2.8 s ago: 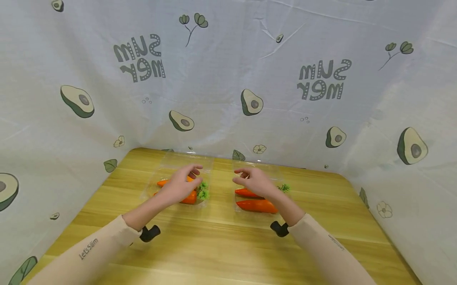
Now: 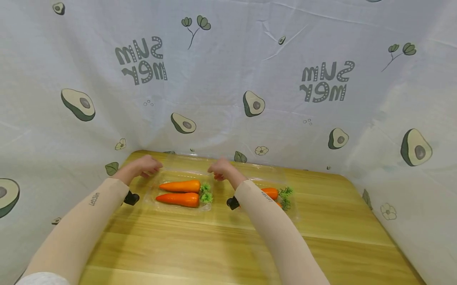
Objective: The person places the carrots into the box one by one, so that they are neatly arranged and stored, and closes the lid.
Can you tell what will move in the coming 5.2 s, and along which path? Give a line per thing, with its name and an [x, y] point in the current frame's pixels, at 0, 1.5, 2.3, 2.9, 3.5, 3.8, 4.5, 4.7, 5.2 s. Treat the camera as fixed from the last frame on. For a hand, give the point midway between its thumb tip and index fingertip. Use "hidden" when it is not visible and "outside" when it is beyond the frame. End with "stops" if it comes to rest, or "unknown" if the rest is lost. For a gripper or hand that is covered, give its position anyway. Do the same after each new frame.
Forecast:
clear plastic clamshell box: [184, 175] [180, 168] [180, 170] [179, 179] [178, 184] [178, 186] stops
left hand: [168, 167] [163, 157] [155, 150] [153, 160] [152, 176] [152, 183] [153, 193] [152, 197] [153, 206]
right hand: [218, 172] [218, 159] [220, 158] [217, 168] [214, 182] [214, 187] [214, 195] [215, 197] [213, 207]

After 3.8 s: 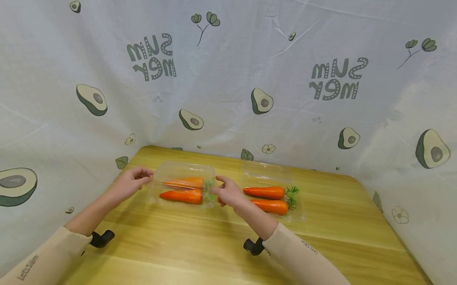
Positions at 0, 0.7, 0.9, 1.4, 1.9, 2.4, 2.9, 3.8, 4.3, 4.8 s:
clear plastic clamshell box: [184, 181] [186, 186] [186, 186] [188, 184] [191, 182] [190, 182] [191, 183] [197, 181] stops
left hand: [160, 177] [161, 187] [159, 191] [161, 200] [162, 202] [162, 202] [163, 200] [173, 169] [208, 163] [239, 160]
right hand: [220, 184] [220, 191] [221, 193] [219, 203] [218, 207] [217, 207] [217, 206] [234, 200] [251, 183] [269, 173]

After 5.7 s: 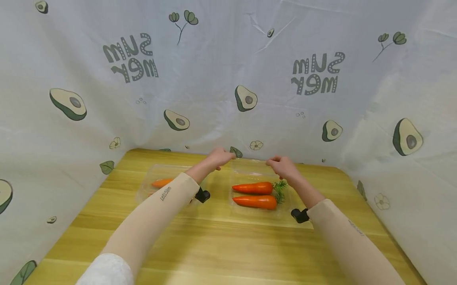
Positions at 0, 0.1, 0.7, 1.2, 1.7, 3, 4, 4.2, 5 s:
clear plastic clamshell box: [256, 178] [256, 178] [258, 177] [257, 178] [257, 178] [259, 169] [262, 177] [262, 181] [261, 187]
left hand: [241, 158] [241, 159] [242, 163] [239, 166] [239, 165] [240, 154] [242, 159] [241, 164] [244, 180]
right hand: [276, 163] [277, 162] [287, 166] [290, 174] [287, 175] [296, 164] [301, 168] [300, 173] [301, 185]

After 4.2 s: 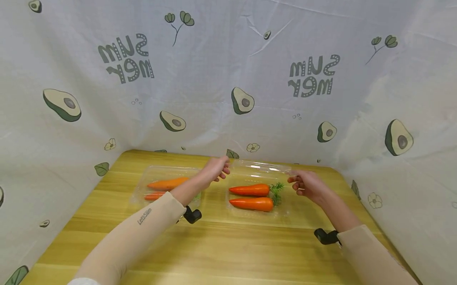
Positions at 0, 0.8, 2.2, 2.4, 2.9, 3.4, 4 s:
clear plastic clamshell box: [259, 182] [257, 188] [257, 191] [257, 191] [257, 191] [257, 191] hidden
left hand: [238, 165] [241, 182] [239, 204] [240, 208] stops
right hand: [296, 174] [297, 186] [297, 202] [296, 206] [297, 215] [295, 214] unknown

